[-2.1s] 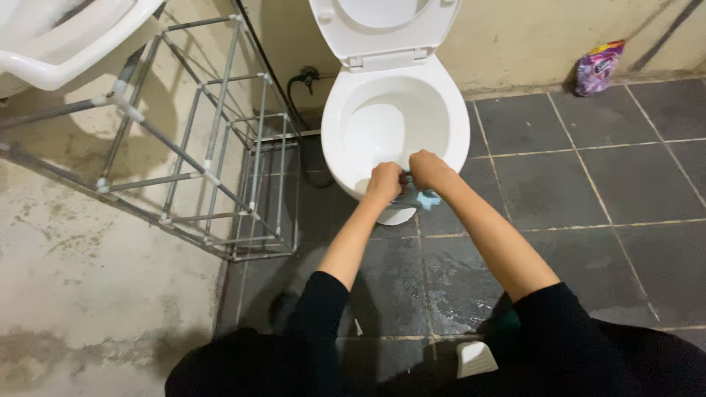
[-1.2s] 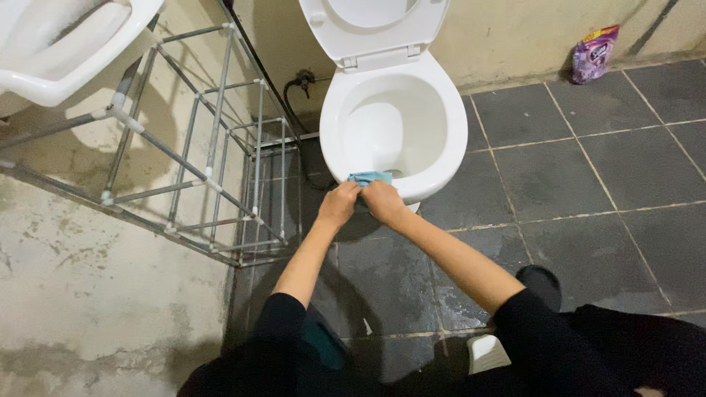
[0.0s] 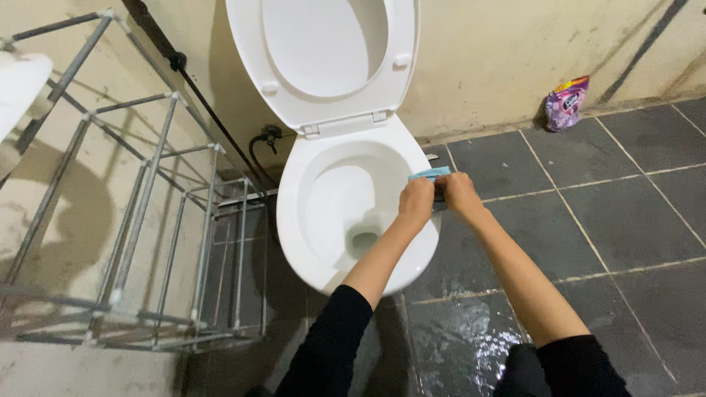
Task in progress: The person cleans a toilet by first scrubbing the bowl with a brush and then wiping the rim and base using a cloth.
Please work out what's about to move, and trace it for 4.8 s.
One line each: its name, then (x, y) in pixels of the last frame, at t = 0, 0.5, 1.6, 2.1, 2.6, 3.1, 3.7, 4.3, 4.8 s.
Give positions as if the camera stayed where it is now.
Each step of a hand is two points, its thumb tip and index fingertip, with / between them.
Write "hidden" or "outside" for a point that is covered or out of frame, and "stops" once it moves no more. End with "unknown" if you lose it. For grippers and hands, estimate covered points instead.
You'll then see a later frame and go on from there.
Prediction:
light blue cleaning cloth: (434, 179) (406, 133) (423, 202) (406, 148) (400, 119) (343, 142) (336, 146) (384, 134) (328, 141)
left hand: (423, 190)/(425, 191) (394, 135)/(395, 137) (417, 200)/(419, 200) (400, 151)/(399, 154) (390, 126)/(392, 127) (333, 136)/(336, 137) (324, 142)/(327, 142) (374, 132)/(375, 135) (316, 153)/(320, 151)
right hand: (441, 186)/(436, 184) (410, 140)/(407, 140) (432, 205)/(430, 204) (414, 154)/(411, 155) (406, 127)/(407, 128) (349, 138)/(347, 137) (341, 143)/(336, 141) (390, 135)/(390, 138) (335, 147)/(336, 150)

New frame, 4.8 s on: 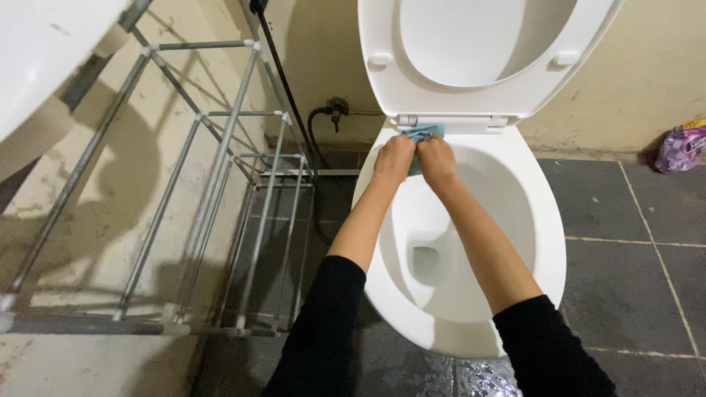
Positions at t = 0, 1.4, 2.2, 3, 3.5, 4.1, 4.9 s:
light blue cleaning cloth: (418, 141) (520, 192) (425, 134) (396, 138) (390, 136) (393, 137) (380, 174)
left hand: (402, 152)/(407, 152) (513, 185)/(526, 187) (410, 149)/(413, 149) (383, 144)/(385, 146) (379, 143)/(381, 146) (382, 138)/(385, 137) (368, 171)/(370, 171)
right hand: (423, 149)/(423, 152) (532, 199)/(534, 198) (431, 146)/(425, 145) (400, 148)/(391, 147) (398, 145)/(393, 147) (402, 145)/(397, 144) (388, 179)/(382, 177)

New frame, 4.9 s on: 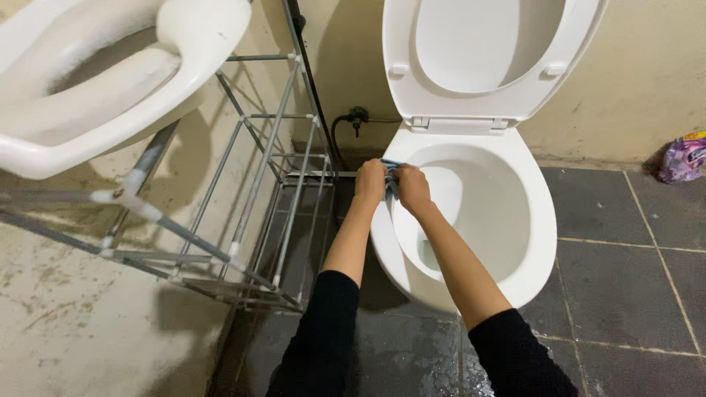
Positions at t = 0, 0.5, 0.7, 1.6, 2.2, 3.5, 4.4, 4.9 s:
light blue cleaning cloth: (392, 175) (399, 165) (406, 144) (484, 151) (517, 191) (499, 172) (511, 177) (493, 152)
left hand: (381, 173)/(383, 173) (391, 164)/(390, 165) (394, 148)/(395, 151) (474, 153)/(474, 154) (512, 191)/(509, 194) (488, 168)/(492, 168) (500, 175)/(503, 175) (486, 145)/(482, 151)
right hand: (399, 180)/(394, 178) (405, 172)/(402, 172) (410, 157)/(405, 156) (489, 158)/(487, 157) (525, 198)/(523, 201) (512, 174)/(507, 173) (519, 184)/(515, 183) (498, 155)/(500, 151)

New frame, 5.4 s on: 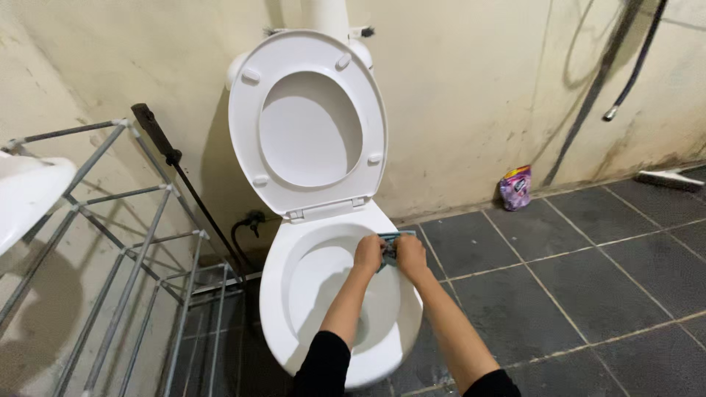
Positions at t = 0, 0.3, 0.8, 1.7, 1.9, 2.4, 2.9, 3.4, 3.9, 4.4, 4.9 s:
light blue cleaning cloth: (389, 247) (399, 257) (388, 221) (296, 228) (280, 248) (274, 282) (280, 318) (268, 279) (282, 238) (270, 248) (268, 307)
left hand: (381, 248)/(383, 248) (391, 260)/(391, 262) (376, 224)/(376, 225) (288, 231)/(291, 233) (270, 253)/(274, 255) (264, 288)/(269, 282) (274, 327)/(276, 322) (262, 285)/(266, 288) (268, 241)/(275, 243) (266, 255)/(268, 257) (255, 308)/(265, 314)
right hand: (400, 248)/(397, 248) (407, 259)/(406, 260) (389, 230)/(388, 232) (302, 227)/(299, 228) (286, 242)/(284, 242) (284, 271)/(281, 271) (288, 307)/(285, 307) (278, 279)/(275, 278) (284, 235)/(287, 234) (279, 250)/(282, 252) (279, 309)/(281, 308)

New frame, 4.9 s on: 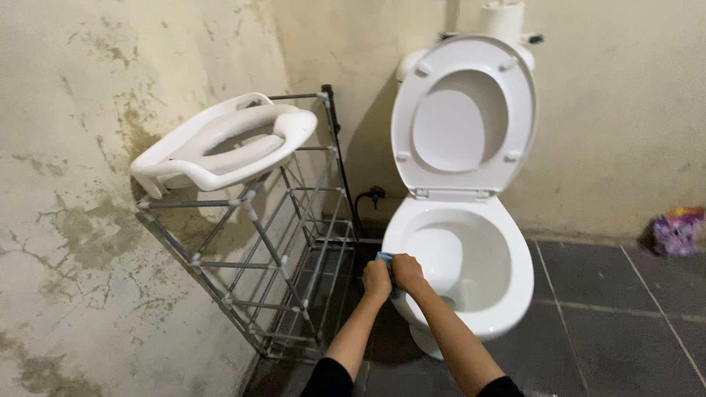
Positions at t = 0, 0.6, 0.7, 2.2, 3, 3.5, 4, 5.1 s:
light blue cleaning cloth: (388, 266) (473, 307) (490, 306) (514, 231) (526, 287) (527, 268) (508, 216) (528, 270)
left hand: (379, 262)/(385, 270) (469, 310)/(468, 316) (487, 312)/(486, 317) (507, 232)/(507, 231) (515, 285)/(523, 282) (516, 266)/(523, 263) (500, 218)/(500, 221) (521, 266)/(523, 268)
right hand: (397, 270)/(398, 271) (481, 317)/(483, 317) (500, 317)/(502, 317) (521, 236)/(517, 237) (531, 297)/(532, 289) (532, 274)/(532, 268) (515, 223)/(514, 220) (533, 278)/(534, 275)

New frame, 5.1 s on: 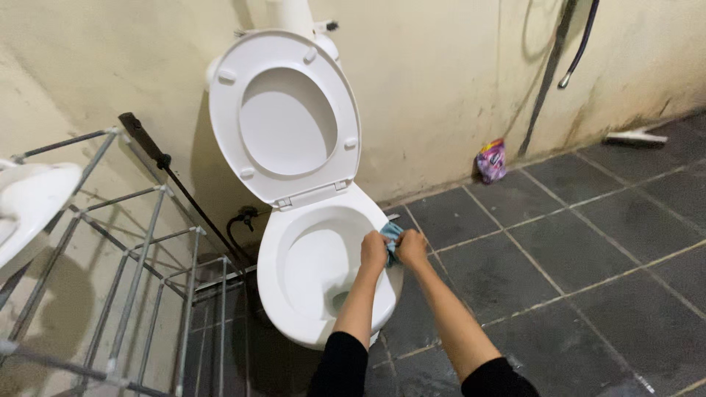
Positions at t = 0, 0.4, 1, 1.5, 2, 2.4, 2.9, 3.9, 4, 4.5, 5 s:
light blue cleaning cloth: (392, 239) (397, 251) (394, 231) (373, 189) (332, 194) (290, 202) (269, 248) (274, 301) (269, 298) (257, 273) (264, 228)
left hand: (384, 239)/(387, 239) (390, 256)/(392, 256) (385, 232)/(386, 234) (368, 195)/(370, 196) (326, 198)/(327, 200) (284, 215)/(288, 215) (273, 255)/(271, 254) (276, 321)/(276, 311) (273, 318)/(273, 307) (255, 280)/(258, 281) (261, 233)/(265, 234)
right hand: (398, 245)/(397, 242) (401, 259)/(404, 257) (403, 232)/(400, 232) (381, 196)/(383, 198) (334, 198)/(336, 201) (288, 213)/(289, 215) (273, 244)/(271, 243) (281, 301)/(279, 301) (279, 299)/(278, 299) (268, 278)/(272, 278) (270, 230)/(274, 232)

